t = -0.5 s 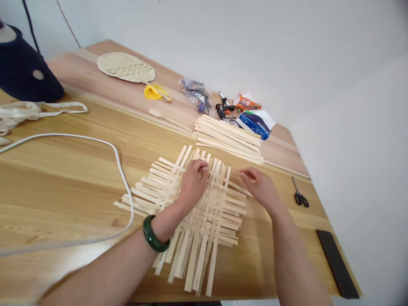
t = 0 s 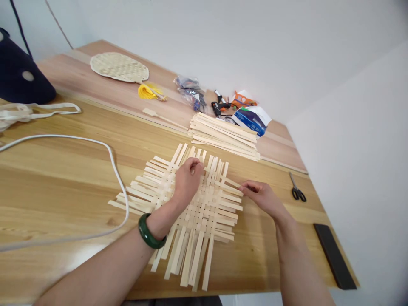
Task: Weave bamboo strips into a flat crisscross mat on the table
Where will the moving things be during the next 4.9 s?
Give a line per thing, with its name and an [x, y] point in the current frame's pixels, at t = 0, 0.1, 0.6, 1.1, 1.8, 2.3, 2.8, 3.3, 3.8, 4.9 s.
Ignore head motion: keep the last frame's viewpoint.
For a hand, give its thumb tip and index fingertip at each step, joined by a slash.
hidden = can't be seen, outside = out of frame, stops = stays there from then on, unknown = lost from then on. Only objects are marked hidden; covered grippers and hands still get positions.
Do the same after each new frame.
long thin bamboo strip: [236, 184] [235, 184] [235, 185] [233, 178] [228, 176] [227, 175] [225, 175] [228, 177] [230, 175] [227, 167]
left hand: [201, 164]/[202, 167] [202, 164]/[202, 168] [200, 165]/[202, 167] [196, 171]/[206, 163] [190, 163]/[197, 157] [185, 162]/[190, 157] [186, 168]/[196, 160] [191, 170]/[196, 152] [191, 162]/[197, 157] [188, 166]/[197, 156]
right hand: [238, 187]/[240, 194] [239, 186]/[241, 195] [241, 187]/[248, 200] [233, 178]/[231, 183] [219, 158]/[216, 155] [200, 156]/[194, 157] [201, 153]/[199, 155] [199, 154]/[198, 157] [227, 163]/[224, 164] [222, 166]/[221, 169]

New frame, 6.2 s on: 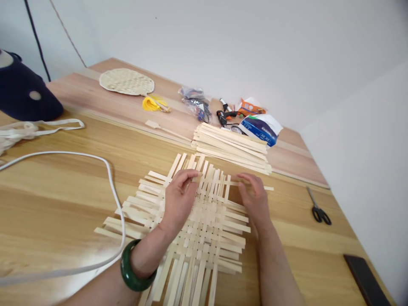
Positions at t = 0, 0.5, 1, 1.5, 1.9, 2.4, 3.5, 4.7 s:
left hand: [194, 182]/[200, 175] [191, 186]/[202, 176] [198, 181]/[206, 175] [196, 181]/[204, 177] [197, 184]/[200, 167] [197, 179]/[201, 179] [193, 178]/[197, 182] [189, 180]/[199, 178]
right hand: [243, 183]/[238, 177] [199, 184]/[198, 177] [202, 184]/[201, 184] [201, 185]/[202, 187] [202, 185]/[200, 185] [201, 186]/[203, 190] [201, 187]/[200, 190] [240, 185]/[236, 183]

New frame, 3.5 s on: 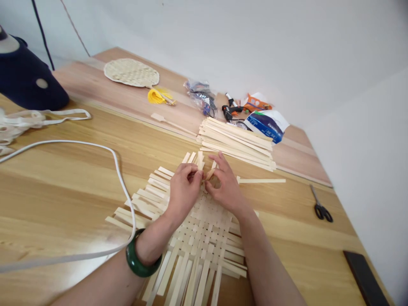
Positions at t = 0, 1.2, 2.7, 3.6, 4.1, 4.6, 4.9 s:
long thin bamboo strip: [243, 181] [239, 184] [236, 189] [232, 187] [232, 188] [233, 188] [236, 189]
left hand: [199, 172]/[203, 176] [194, 174]/[205, 172] [184, 171]/[194, 157] [185, 170]/[182, 153] [184, 170]/[185, 154] [184, 166]/[189, 165] [186, 165]/[188, 164]
right hand: [206, 182]/[206, 184] [245, 181]/[241, 179] [238, 189]/[233, 191] [195, 158]/[193, 156] [197, 158]/[195, 158] [198, 157]/[198, 158] [198, 157]/[197, 154]

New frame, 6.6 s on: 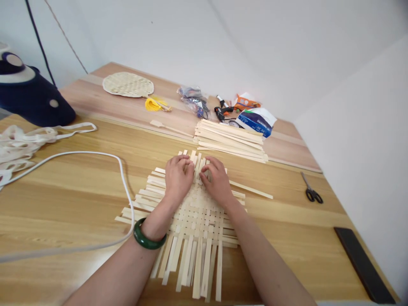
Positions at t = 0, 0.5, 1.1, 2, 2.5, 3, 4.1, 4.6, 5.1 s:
left hand: [190, 164]/[193, 166] [186, 167]/[195, 164] [185, 167]/[196, 163] [189, 167]/[197, 162] [194, 170]/[201, 166] [198, 169]/[197, 155] [198, 175]/[194, 156] stops
right hand: [202, 172]/[201, 174] [243, 186]/[242, 188] [241, 179]/[239, 182] [203, 162]/[201, 152] [237, 182]/[236, 186] [235, 189]/[233, 190] [245, 192]/[246, 184] [246, 191]/[245, 194] [244, 190]/[243, 193]

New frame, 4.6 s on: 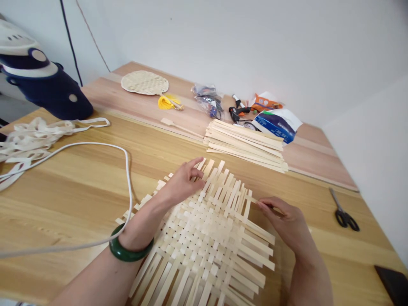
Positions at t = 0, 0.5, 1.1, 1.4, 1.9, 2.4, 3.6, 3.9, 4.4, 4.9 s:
woven bamboo mat: [198, 236] [196, 237] [196, 236] [197, 239] [196, 237] [191, 236] [188, 238] stops
long thin bamboo strip: [249, 198] [247, 197] [248, 197] [248, 198] [247, 199] [241, 199] [230, 194] [231, 195] [231, 194] [230, 192]
left hand: [206, 183]/[203, 158] [206, 184]/[204, 160] [204, 182]/[205, 162] [204, 184]/[206, 166] [205, 181]/[207, 167] [199, 175]/[202, 166] [187, 176]/[184, 169] [186, 176]/[184, 171] [185, 176]/[186, 175] [182, 176]/[184, 173]
right hand: [258, 204]/[257, 207] [256, 203]/[255, 206] [257, 203]/[256, 205] [256, 204]/[255, 206] [257, 206]/[258, 206] [248, 204]/[246, 207] [197, 174]/[192, 171] [197, 174]/[192, 171] [200, 171]/[193, 166] [239, 189]/[240, 188]

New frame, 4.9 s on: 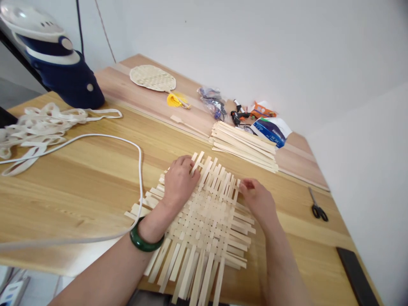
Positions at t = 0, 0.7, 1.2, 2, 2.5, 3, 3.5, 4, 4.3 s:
woven bamboo mat: [197, 222] [204, 234] [208, 239] [212, 244] [212, 246] [211, 236] [212, 238] [212, 240] [212, 242]
long thin bamboo strip: [234, 185] [248, 199] [251, 201] [259, 204] [260, 205] [255, 195] [257, 198] stops
left hand: [193, 170]/[194, 167] [206, 178]/[203, 172] [211, 184]/[210, 179] [212, 187]/[213, 180] [217, 189]/[215, 179] [216, 182]/[212, 172] [215, 182]/[214, 172] [212, 182]/[212, 174] [212, 183]/[212, 175]
right hand: [241, 183]/[240, 183] [257, 206]/[255, 209] [259, 206]/[257, 209] [269, 210]/[269, 212] [257, 184]/[260, 174] [220, 178]/[226, 175] [215, 178]/[224, 177] [219, 181]/[222, 180] [220, 181]/[224, 179]

